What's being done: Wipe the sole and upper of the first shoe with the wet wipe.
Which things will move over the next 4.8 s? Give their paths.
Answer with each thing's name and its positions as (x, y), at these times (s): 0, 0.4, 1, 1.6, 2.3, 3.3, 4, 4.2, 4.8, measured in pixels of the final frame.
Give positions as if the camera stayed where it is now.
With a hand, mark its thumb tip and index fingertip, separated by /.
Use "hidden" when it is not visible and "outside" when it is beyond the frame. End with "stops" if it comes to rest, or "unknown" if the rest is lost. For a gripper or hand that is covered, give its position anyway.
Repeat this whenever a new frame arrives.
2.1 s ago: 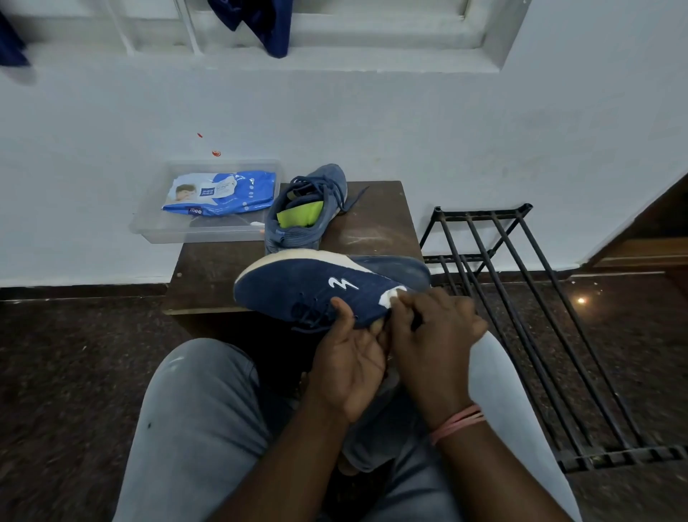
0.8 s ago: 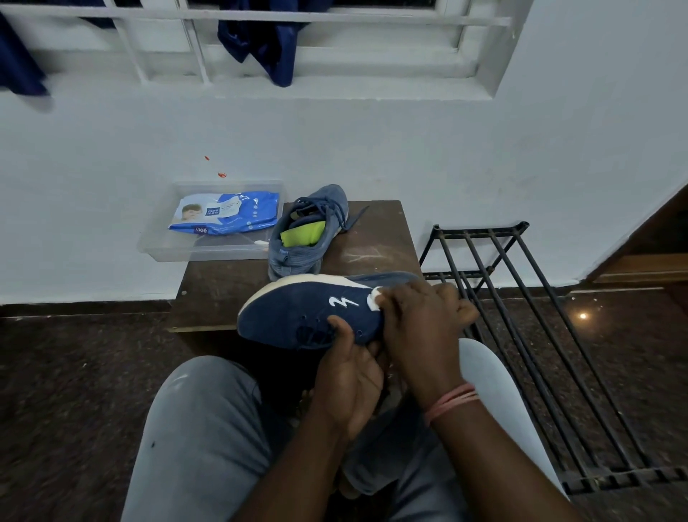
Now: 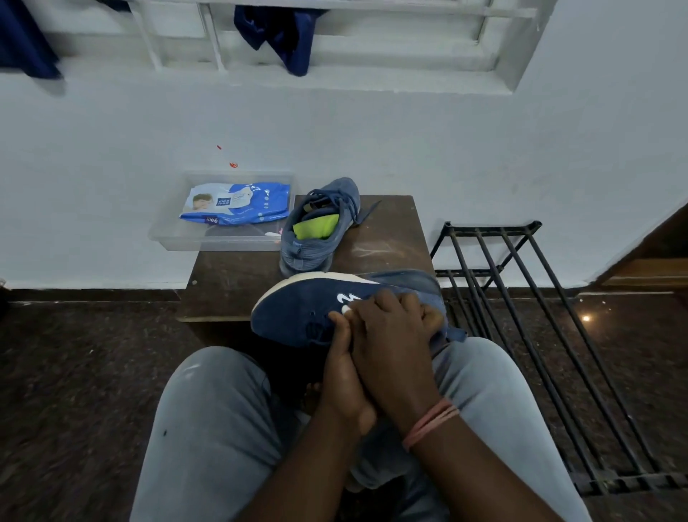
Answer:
dark navy sneaker: (335, 305) (337, 305) (344, 295) (339, 296) (318, 299) (304, 285) (297, 309) (298, 309) (289, 303)
white wet wipe: (347, 309) (378, 301) (432, 286) (421, 301) (388, 321) (397, 308) (366, 312) (348, 312) (340, 310)
left hand: (342, 315)/(388, 311) (354, 310)/(393, 306) (374, 308)/(372, 284) (405, 294)/(407, 286) (370, 310)/(367, 295) (357, 301)/(364, 289) (335, 287)/(352, 293) (324, 304)/(351, 307) (314, 298)/(339, 302)
right hand: (358, 323)/(360, 320) (368, 316)/(368, 324) (453, 286)/(448, 280) (434, 299)/(428, 296) (406, 323)/(391, 312) (411, 302)/(402, 298) (378, 323)/(361, 310) (352, 308)/(346, 312) (354, 317)/(350, 322)

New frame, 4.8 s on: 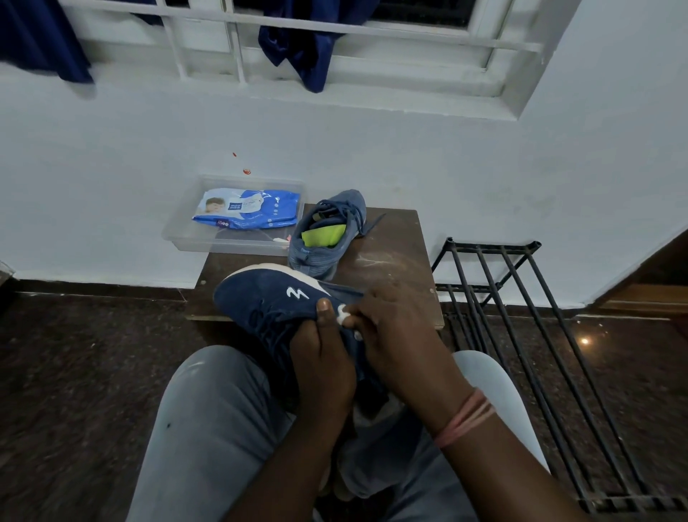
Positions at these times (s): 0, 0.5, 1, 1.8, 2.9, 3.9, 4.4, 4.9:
dark navy sneaker: (297, 306) (294, 302) (304, 295) (317, 279) (304, 259) (313, 268) (303, 281) (306, 305)
white wet wipe: (344, 315) (347, 340) (344, 306) (366, 288) (349, 305) (363, 285) (357, 294) (330, 287)
left hand: (320, 302)/(343, 308) (310, 299)/(336, 306) (321, 293)/(350, 310) (356, 282)/(350, 271) (337, 273)/(350, 274) (339, 289)/(354, 286) (327, 295)/(343, 291) (286, 267)/(319, 283)
right hand: (357, 323)/(353, 328) (360, 346)/(347, 349) (347, 315)/(342, 324) (374, 292)/(363, 289) (356, 295)/(349, 308) (366, 275)/(364, 288) (362, 279)/(362, 291) (346, 297)/(331, 289)

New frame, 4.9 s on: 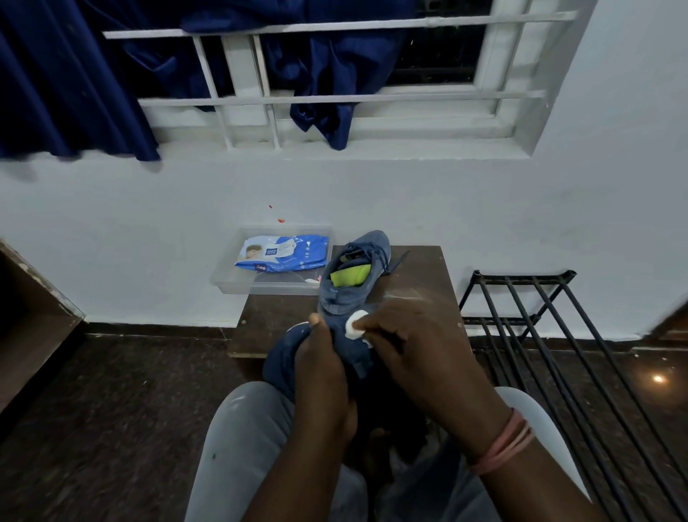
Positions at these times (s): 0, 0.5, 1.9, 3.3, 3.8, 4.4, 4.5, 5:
dark navy sneaker: (335, 342) (340, 350) (338, 338) (340, 301) (319, 282) (322, 283) (318, 288) (330, 291)
white wet wipe: (356, 325) (340, 324) (339, 360) (374, 281) (353, 298) (347, 302) (374, 280) (348, 305)
left hand: (316, 308)/(347, 322) (324, 313)/(343, 335) (340, 319)/(331, 322) (350, 305)/(356, 281) (365, 313)/(355, 272) (362, 319)/(357, 274) (367, 324)/(363, 273) (368, 321)/(372, 293)
right hand: (370, 334)/(357, 327) (351, 323)/(342, 329) (348, 373)/(338, 372) (375, 284)/(368, 273) (359, 300)/(354, 306) (364, 301)/(364, 314) (382, 286)/(375, 292) (356, 308)/(348, 310)

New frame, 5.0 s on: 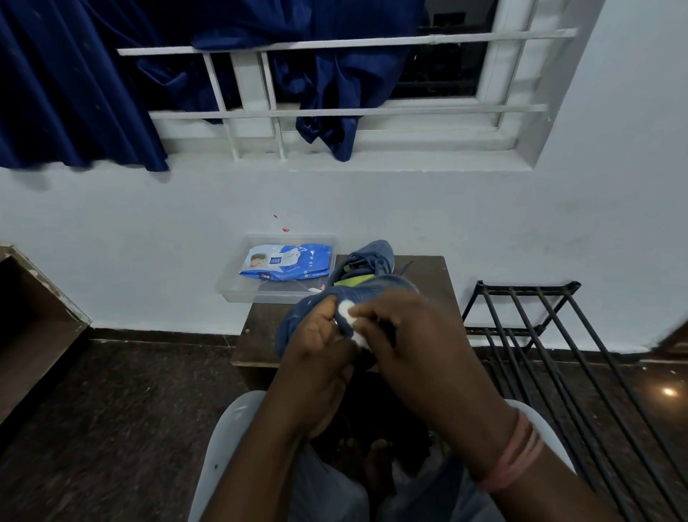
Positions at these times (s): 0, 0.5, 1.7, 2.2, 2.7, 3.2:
dark navy sneaker: (332, 302) (326, 310) (328, 317) (357, 340) (338, 318) (338, 291)
white wet wipe: (350, 317) (358, 322) (359, 312) (420, 340) (384, 352) (365, 284)
left hand: (370, 333)/(374, 306) (364, 351)/(369, 305) (362, 357)/(365, 315) (369, 371)/(375, 326) (350, 319)/(345, 305) (363, 341)/(367, 317)
right hand: (358, 320)/(351, 322) (370, 311)/(367, 321) (374, 307)/(371, 315) (435, 338)/(430, 334) (394, 351)/(392, 341) (372, 273)/(368, 288)

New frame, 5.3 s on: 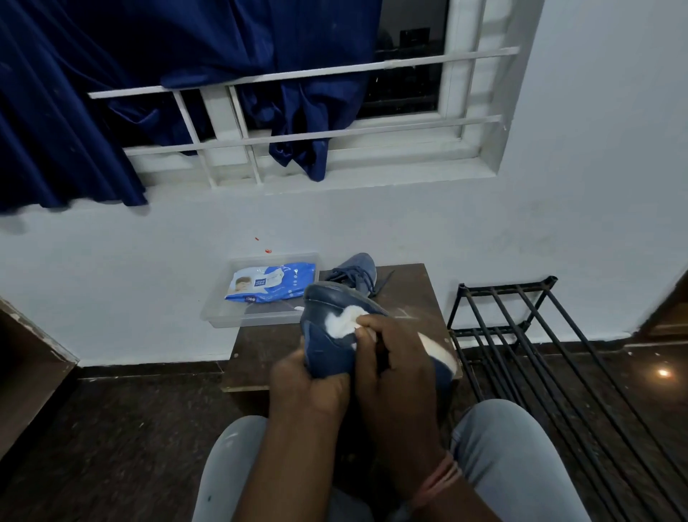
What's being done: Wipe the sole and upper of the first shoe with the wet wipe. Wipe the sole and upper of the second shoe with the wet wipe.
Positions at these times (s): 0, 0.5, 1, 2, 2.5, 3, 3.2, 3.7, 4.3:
dark navy sneaker: hidden hidden (363, 354) (392, 330) (407, 318) (405, 302) (403, 306) (409, 294) (409, 294)
faded blue sneaker: (353, 273) (353, 273) (353, 273) (353, 273) (353, 273) (353, 273) (353, 273) (353, 273) (361, 260)
white wet wipe: hidden (349, 311) (394, 332) (405, 353) (414, 308) (391, 278) (400, 280) (424, 286) (416, 308)

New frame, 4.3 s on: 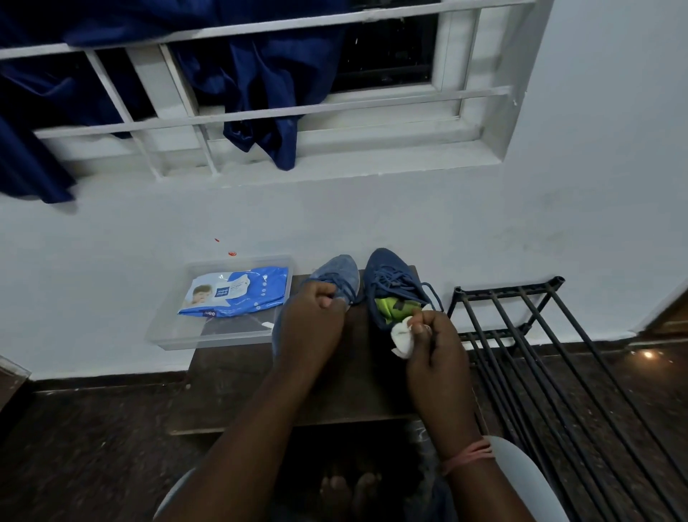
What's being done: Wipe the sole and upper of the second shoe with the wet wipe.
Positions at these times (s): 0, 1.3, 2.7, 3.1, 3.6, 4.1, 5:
faded blue sneaker: (326, 291) (302, 437) (265, 444) (274, 420) (276, 418) (276, 423) (282, 422)
white wet wipe: (404, 336) (358, 390) (299, 427) (298, 401) (292, 438) (291, 433) (284, 417)
left hand: (338, 294)/(336, 290) (310, 421)/(284, 440) (272, 407)/(290, 432) (275, 407)/(288, 416) (279, 397)/(293, 411) (275, 393)/(306, 396) (284, 395)/(305, 400)
right hand: (420, 325)/(410, 328) (374, 377)/(368, 383) (309, 487)/(297, 440) (312, 478)/(296, 418) (303, 482)/(291, 468) (306, 439)/(299, 448) (301, 419)/(289, 423)

